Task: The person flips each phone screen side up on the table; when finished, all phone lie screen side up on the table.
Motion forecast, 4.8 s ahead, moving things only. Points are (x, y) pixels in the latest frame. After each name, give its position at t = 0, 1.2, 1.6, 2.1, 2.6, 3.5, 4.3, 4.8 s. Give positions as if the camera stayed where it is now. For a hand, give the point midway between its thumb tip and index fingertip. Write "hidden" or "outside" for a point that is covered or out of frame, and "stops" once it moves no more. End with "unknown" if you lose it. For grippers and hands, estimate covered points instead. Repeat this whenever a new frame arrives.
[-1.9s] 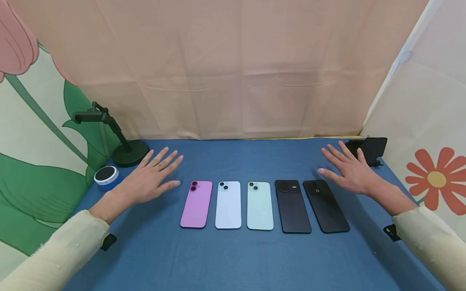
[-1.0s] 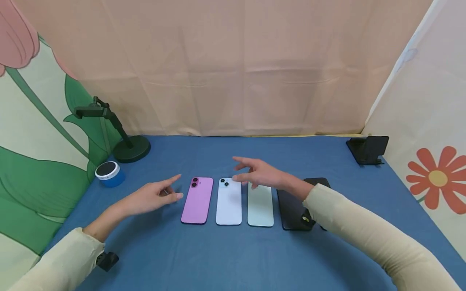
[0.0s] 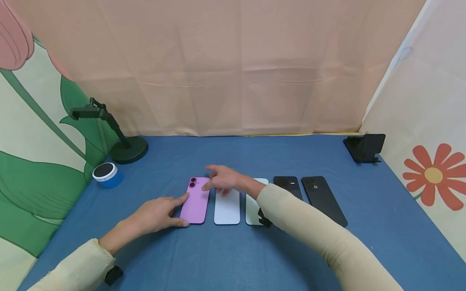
pink smartphone: (195, 200) (195, 199) (195, 199) (195, 199) (196, 199) (197, 198) (196, 194) (188, 190)
left hand: (186, 209) (186, 208) (185, 208) (185, 209) (192, 208) (200, 209) (194, 204) (184, 197)
right hand: (201, 177) (198, 182) (199, 182) (199, 182) (199, 182) (198, 182) (201, 171) (206, 169)

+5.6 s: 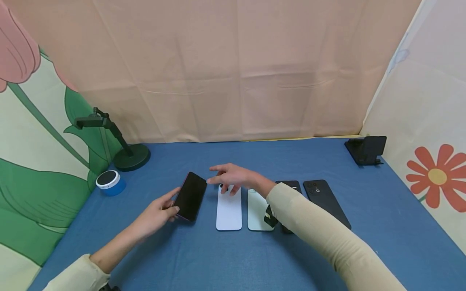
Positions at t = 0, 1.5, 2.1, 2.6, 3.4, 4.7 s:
pink smartphone: (190, 196) (196, 191) (195, 193) (195, 199) (196, 204) (197, 206)
left hand: (177, 198) (185, 196) (184, 197) (184, 204) (186, 209) (188, 215)
right hand: (205, 175) (200, 176) (200, 178) (200, 186) (201, 190) (202, 191)

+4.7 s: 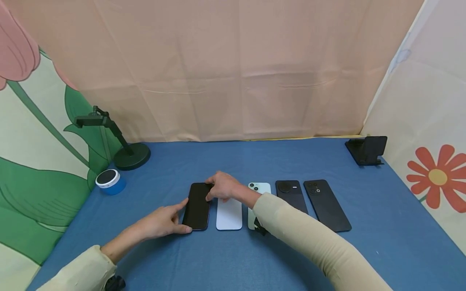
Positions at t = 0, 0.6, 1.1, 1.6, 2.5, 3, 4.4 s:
left hand: (188, 214) (187, 216) (187, 216) (204, 199) (222, 215) stops
right hand: (202, 190) (202, 190) (203, 189) (220, 179) (233, 183) (230, 182) (229, 181)

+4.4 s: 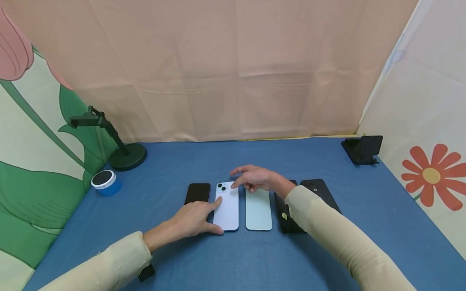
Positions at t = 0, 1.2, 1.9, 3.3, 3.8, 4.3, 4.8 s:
pale blue smartphone: (226, 206) (226, 206) (227, 204) (225, 200) (222, 199) (221, 195) (220, 189)
left hand: (220, 215) (220, 214) (228, 212) (227, 208) (215, 198) (208, 194) (209, 191)
right hand: (227, 181) (227, 188) (226, 188) (225, 180) (228, 171) (233, 173) (233, 176)

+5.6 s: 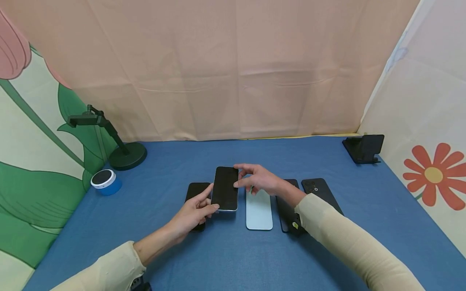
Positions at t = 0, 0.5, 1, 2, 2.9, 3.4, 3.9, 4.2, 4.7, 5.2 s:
pale blue smartphone: (225, 189) (228, 191) (228, 195) (226, 202) (228, 205) (228, 206) (228, 206) (228, 206) (228, 205) (228, 199)
left hand: (214, 193) (215, 195) (216, 199) (217, 205) (219, 207) (220, 214) (220, 215) (219, 215) (219, 215) (222, 212)
right hand: (231, 175) (230, 175) (230, 180) (230, 188) (231, 190) (231, 190) (231, 189) (230, 189) (230, 188) (232, 183)

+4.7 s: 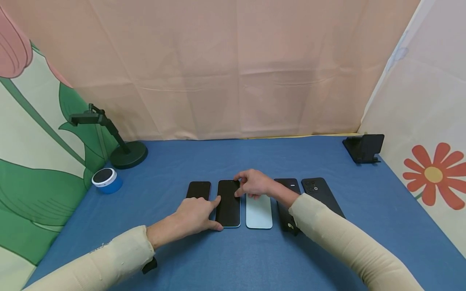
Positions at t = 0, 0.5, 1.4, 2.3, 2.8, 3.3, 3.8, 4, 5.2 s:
left hand: (219, 214) (222, 211) (246, 210) (248, 212) (249, 212) (248, 212) (248, 212) (254, 211) (263, 208)
right hand: (231, 187) (233, 182) (259, 180) (256, 179) (257, 183) (257, 185) (257, 186) (256, 185) (258, 180)

